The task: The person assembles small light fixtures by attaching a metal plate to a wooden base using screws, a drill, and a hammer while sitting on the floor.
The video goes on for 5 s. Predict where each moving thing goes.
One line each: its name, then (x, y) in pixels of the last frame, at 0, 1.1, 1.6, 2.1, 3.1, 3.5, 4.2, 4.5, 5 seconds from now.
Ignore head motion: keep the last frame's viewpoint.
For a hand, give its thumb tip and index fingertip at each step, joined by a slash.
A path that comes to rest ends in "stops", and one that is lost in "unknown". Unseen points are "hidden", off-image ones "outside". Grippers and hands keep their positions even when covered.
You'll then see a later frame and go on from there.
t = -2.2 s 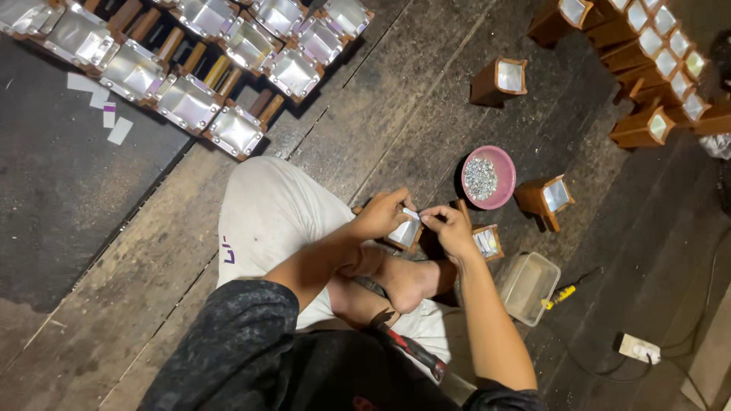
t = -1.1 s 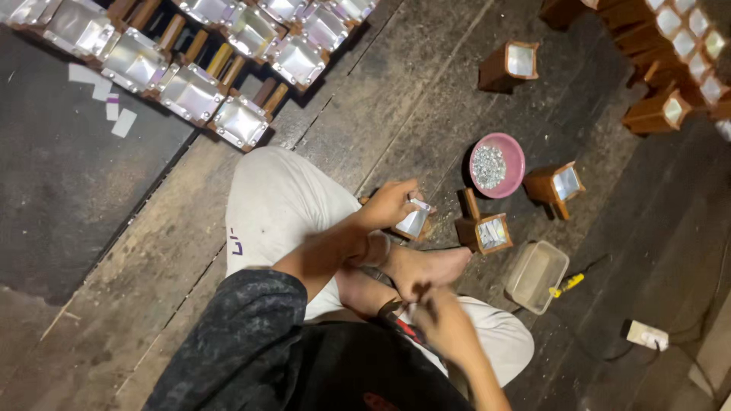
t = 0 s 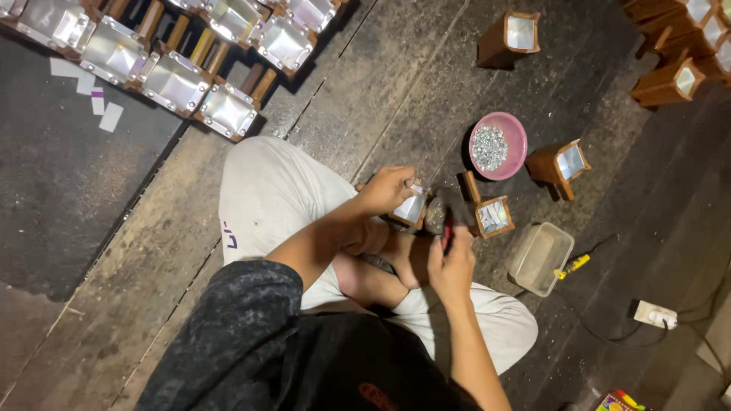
red and black claw hammer: (448, 228) (432, 218) (431, 230) (419, 327) (413, 318) stops
left hand: (417, 191)/(408, 185) (416, 193)/(407, 190) (414, 189)/(409, 187) (418, 196)/(430, 189) (419, 197)/(427, 187) (418, 191)/(427, 182) (419, 194)/(428, 183) (416, 192)/(428, 182) (415, 193)/(432, 176)
right hand: (437, 238)/(453, 212) (433, 235)/(443, 215) (432, 240)/(441, 223) (414, 347)/(419, 319) (498, 154)/(504, 147) (493, 154)/(494, 152) (499, 145)/(505, 145) (499, 147)/(503, 144) (496, 150)/(500, 148)

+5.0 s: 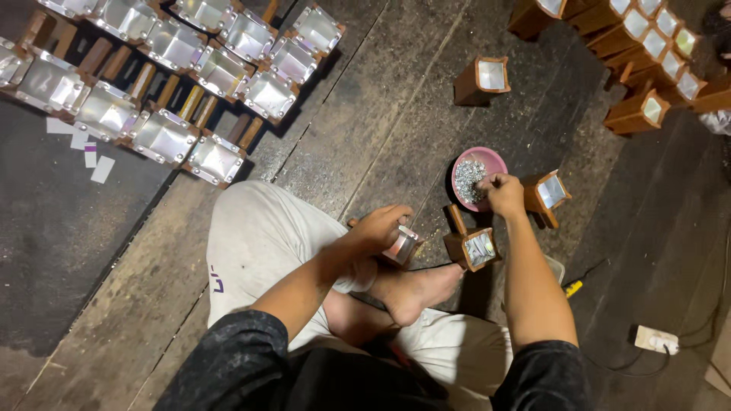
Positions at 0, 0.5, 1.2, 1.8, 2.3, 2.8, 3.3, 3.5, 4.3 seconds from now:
red and black claw hammer: (399, 353) (399, 353) (399, 353) (399, 353) (399, 353) (396, 358) (441, 288) (417, 263) (417, 266)
left hand: (398, 229)/(414, 213) (400, 230)/(410, 210) (398, 232)/(400, 217) stops
right hand: (477, 184)/(481, 182) (436, 212)/(434, 208) (401, 232)/(400, 228) (402, 228)/(401, 225) (402, 229)/(410, 223) (394, 372)/(404, 364) (422, 305)/(442, 291) (406, 275)/(419, 255) (412, 274)/(427, 261)

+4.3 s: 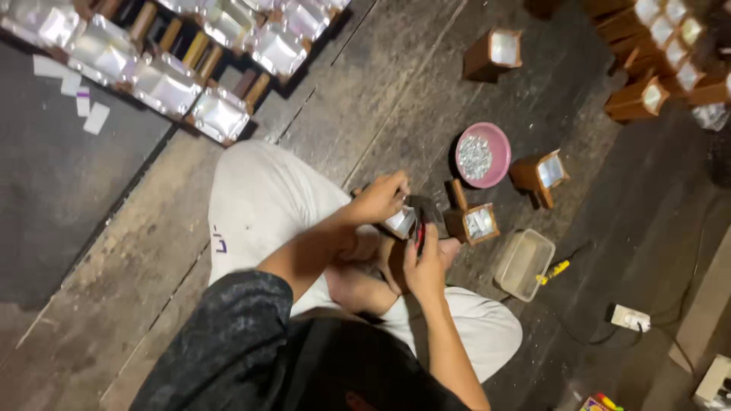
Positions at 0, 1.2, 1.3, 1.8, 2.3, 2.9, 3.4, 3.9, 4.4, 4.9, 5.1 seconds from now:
wooden base with metal lining and handle: (397, 221) (401, 214) (398, 223) (402, 217) (401, 206) (399, 215) stops
red and black claw hammer: (420, 232) (419, 237) (419, 239) (401, 322) (395, 323) (401, 325) stops
left hand: (405, 199)/(405, 185) (404, 198)/(405, 184) (402, 200)/(407, 185) (416, 203)/(421, 201) (419, 216)/(413, 211) (410, 219)/(427, 208) (419, 236)/(423, 215) (411, 238)/(419, 215) (411, 240)/(421, 220) (403, 242)/(411, 223) (404, 241)/(412, 225)
right hand: (415, 239)/(432, 226) (413, 237)/(431, 224) (411, 240)/(433, 222) (393, 341)/(392, 319) (420, 315)/(425, 306) (474, 219)/(478, 212) (477, 223)/(484, 218) (476, 225)/(482, 219) (477, 227)/(480, 220) (488, 219)/(491, 218) (493, 219)/(492, 216)

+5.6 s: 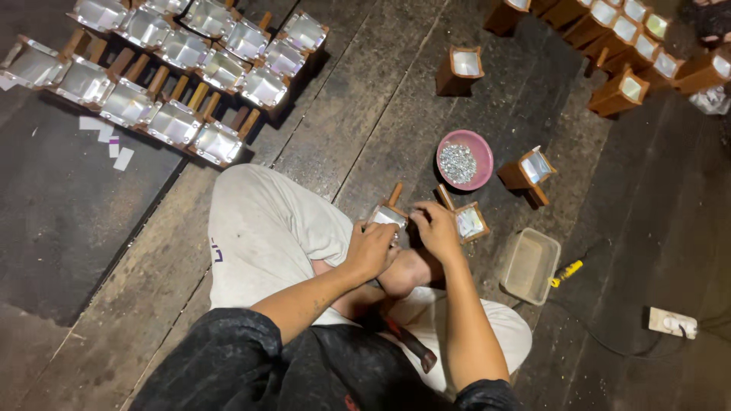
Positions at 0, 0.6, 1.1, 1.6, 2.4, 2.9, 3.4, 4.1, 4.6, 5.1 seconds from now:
dark red electric drill: outside outside outside outside outside outside outside outside (517, 410) (574, 401)
left hand: (396, 250)/(396, 233) (381, 222)/(379, 215) (383, 209)/(388, 199) (377, 213)/(381, 204) (378, 213)/(387, 200) (382, 210)/(388, 199) (386, 210)/(392, 203) (389, 209)/(388, 202) stops
right hand: (412, 213)/(412, 205) (395, 209)/(396, 206) (394, 212)/(399, 214) (392, 214)/(396, 216) (389, 214)/(392, 209) (390, 215)/(394, 208) (388, 216)/(397, 205) unknown

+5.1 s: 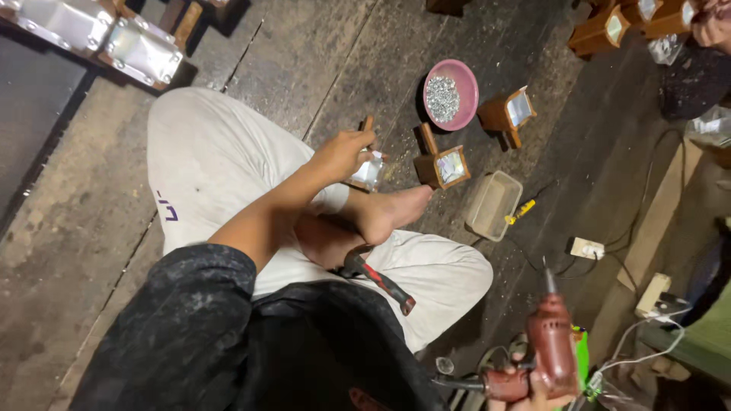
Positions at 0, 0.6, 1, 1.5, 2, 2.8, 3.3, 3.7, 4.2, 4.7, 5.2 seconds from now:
dark red electric drill: (548, 345) (492, 200) (459, 183) (457, 180) (454, 178) (441, 170) (439, 170) (437, 168) (451, 172) (439, 172) (437, 171)
left hand: (372, 159)/(370, 151) (370, 158)/(373, 147) (371, 158)/(373, 144) (369, 160)/(377, 141) (365, 160)/(379, 141) (366, 162)/(374, 147) (366, 161)/(372, 149) (366, 162)/(372, 150) (365, 161)/(370, 135) (363, 155)/(369, 137) (362, 154)/(366, 142)
right hand: (538, 365)/(583, 355) (499, 246)/(559, 198) (471, 219)/(517, 168) (471, 218)/(514, 165) (469, 214)/(509, 161) (456, 207)/(477, 152) (451, 209)/(473, 151) (450, 208)/(472, 152) (466, 214)/(500, 163) (451, 210)/(482, 164) (448, 209)/(477, 163)

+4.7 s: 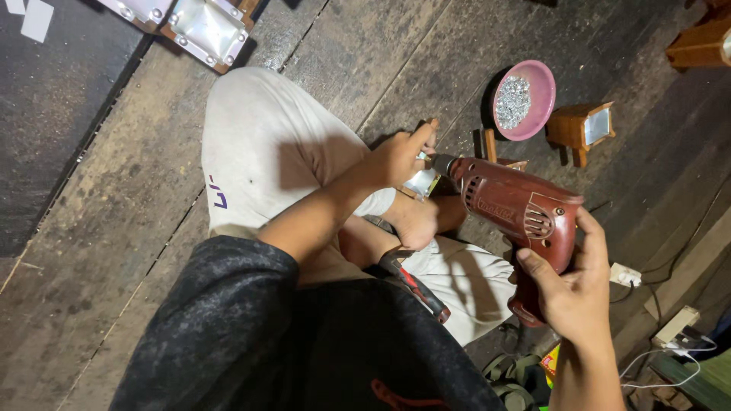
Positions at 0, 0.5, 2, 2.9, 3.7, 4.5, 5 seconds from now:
dark red electric drill: (516, 207) (513, 205) (512, 207) (504, 208) (504, 205) (607, 331) (468, 350)
right hand: (523, 253)/(568, 207) (520, 251)/(564, 206) (514, 253)/(563, 207) (508, 255)/(555, 211) (509, 253)/(552, 210) (599, 372)/(641, 367) (490, 334)/(486, 327)

